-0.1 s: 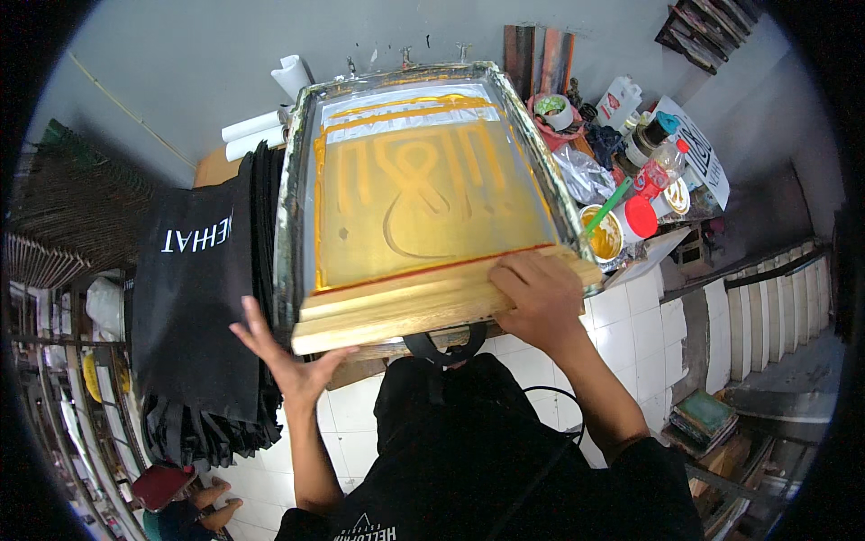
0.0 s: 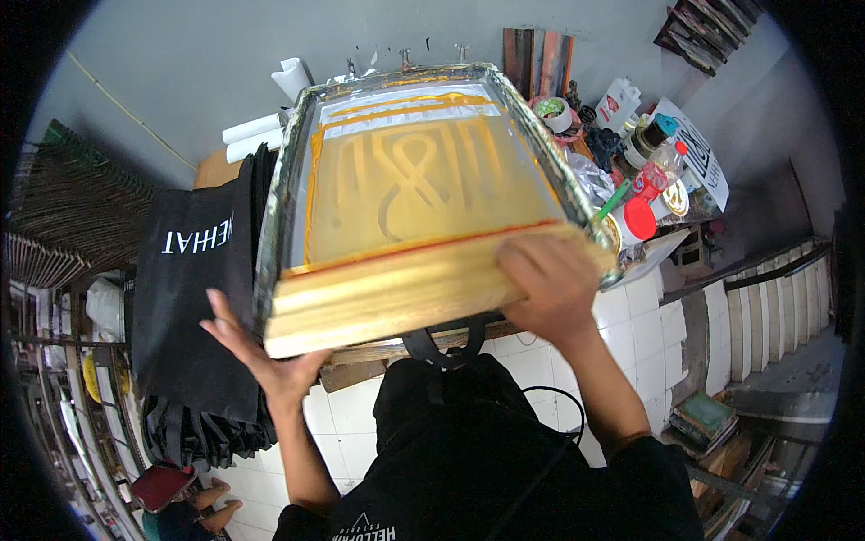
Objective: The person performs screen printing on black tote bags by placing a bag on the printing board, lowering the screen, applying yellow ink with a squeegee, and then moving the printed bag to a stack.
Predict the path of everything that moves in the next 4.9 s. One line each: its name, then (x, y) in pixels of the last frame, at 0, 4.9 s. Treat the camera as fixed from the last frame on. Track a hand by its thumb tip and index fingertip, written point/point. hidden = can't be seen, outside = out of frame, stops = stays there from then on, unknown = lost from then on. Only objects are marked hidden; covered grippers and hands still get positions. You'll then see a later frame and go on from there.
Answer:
black tote bag: (197, 298) (437, 224)
left hand: (342, 346)/(211, 314) (506, 138)/(453, 98)

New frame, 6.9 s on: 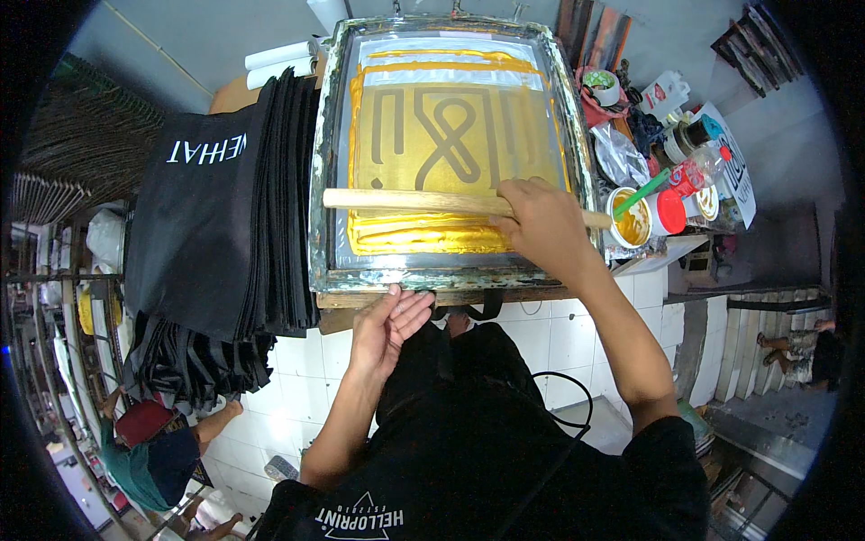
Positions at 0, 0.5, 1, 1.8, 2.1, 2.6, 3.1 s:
wooden squeegee: (462, 204) (464, 264) (453, 124) (437, 58) (446, 79) (452, 165) (456, 263)
left hand: (392, 285)/(410, 293) (393, 291)/(412, 299) (364, 289)/(387, 305) (381, 67)/(372, 57) (379, 88)/(369, 79) (371, 175)/(365, 160) (359, 281)/(366, 253)
right hand: (503, 223)/(511, 206) (503, 279)/(498, 262) (488, 128)/(483, 118) (476, 74)/(507, 58) (479, 97)/(511, 79) (503, 177)/(525, 162) (528, 275)/(530, 255)

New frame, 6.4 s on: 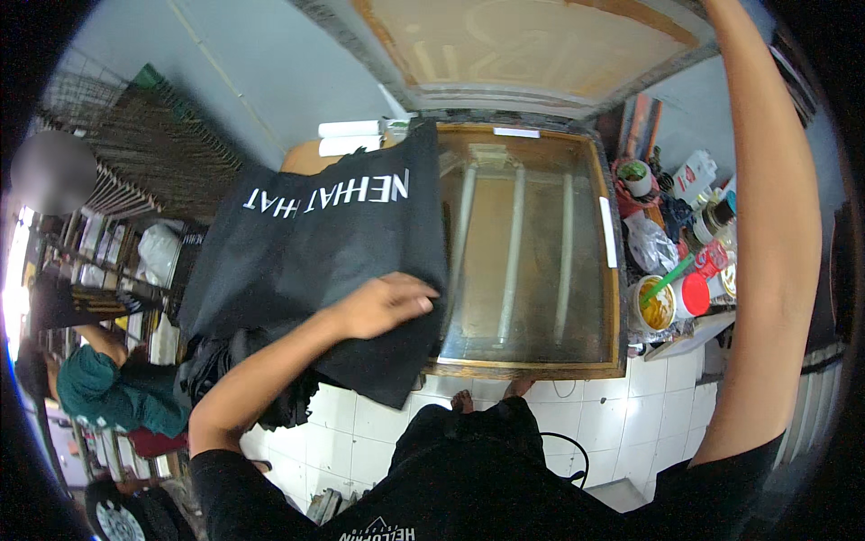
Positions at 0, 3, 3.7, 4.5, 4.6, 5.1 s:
screen printing frame: (520, 41) (496, 46) (498, 239) stops
wooden squeegee: hidden outside (500, 314) (495, 347) (494, 345) (501, 233)
black tote bag: (362, 270) (532, 248) hidden hidden hidden hidden
left hand: (417, 307)/(425, 290) (617, 200)/(604, 160) (425, 357)/(448, 363) (429, 357)/(447, 367) (428, 358)/(447, 367) (432, 361)/(447, 390)
right hand: outside outside (548, 329)/(554, 309) (531, 359)/(526, 342) (527, 357)/(523, 341) (530, 244)/(529, 229)

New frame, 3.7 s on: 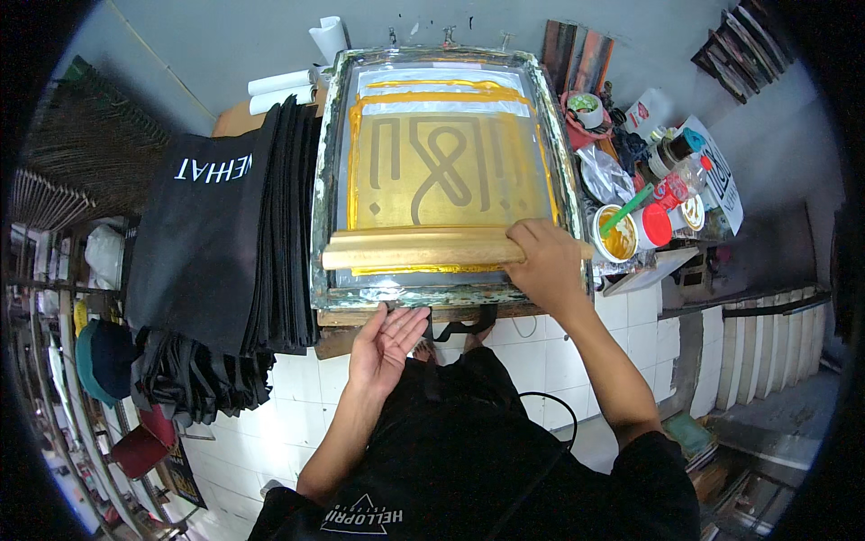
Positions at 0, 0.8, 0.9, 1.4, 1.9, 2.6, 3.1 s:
wooden squeegee: (456, 249) (454, 286) (453, 284) (449, 165) (444, 85) (444, 115) (449, 200)
left hand: (381, 305)/(406, 309) (384, 304)/(405, 313) (384, 306)/(405, 313) (388, 308)/(409, 338) (371, 92)/(360, 74) (382, 121)/(375, 110) (375, 209)/(371, 193)
right hand: (510, 262)/(515, 238) (494, 296)/(488, 277) (490, 294)/(484, 276) (482, 174)/(479, 158) (468, 94)/(472, 76) (474, 130)/(505, 116) (492, 210)/(519, 193)

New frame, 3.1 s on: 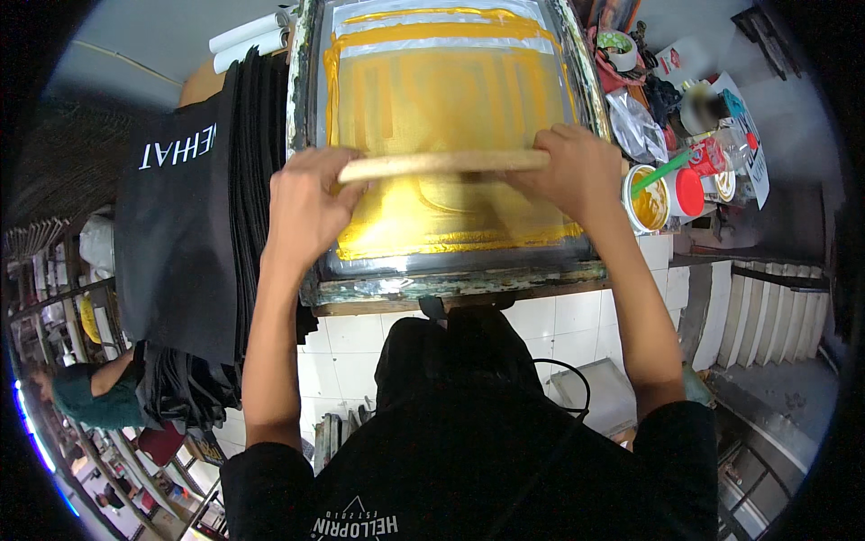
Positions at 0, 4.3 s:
screen printing frame: (446, 124) outside
black tote bag: (173, 230) (424, 159)
left hand: (364, 182)/(357, 161) (542, 226)/(543, 174)

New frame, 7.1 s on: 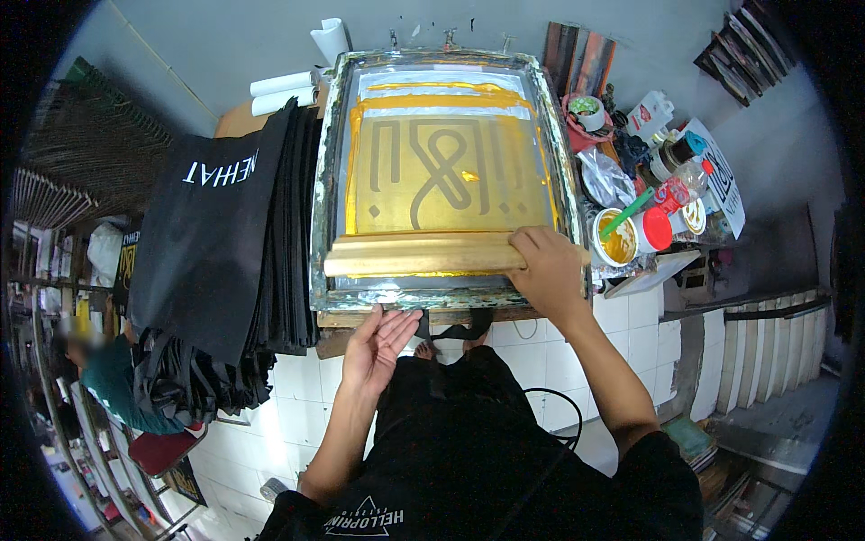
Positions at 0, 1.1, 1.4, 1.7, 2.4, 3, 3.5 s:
wooden squeegee: (456, 254) (452, 207) (444, 113) (446, 89) (445, 123) (449, 241) (459, 280)
left hand: (378, 308)/(397, 312) (382, 308)/(402, 327) (366, 287)/(387, 311) (367, 116)/(358, 110) (381, 129)/(375, 114) (374, 251)/(369, 234) (388, 315)/(332, 245)
right hand: (511, 267)/(516, 245) (492, 221)/(488, 207) (475, 121)/(477, 102) (474, 96)/(480, 79) (471, 137)/(503, 119) (498, 250)/(522, 236) (509, 288)/(519, 270)

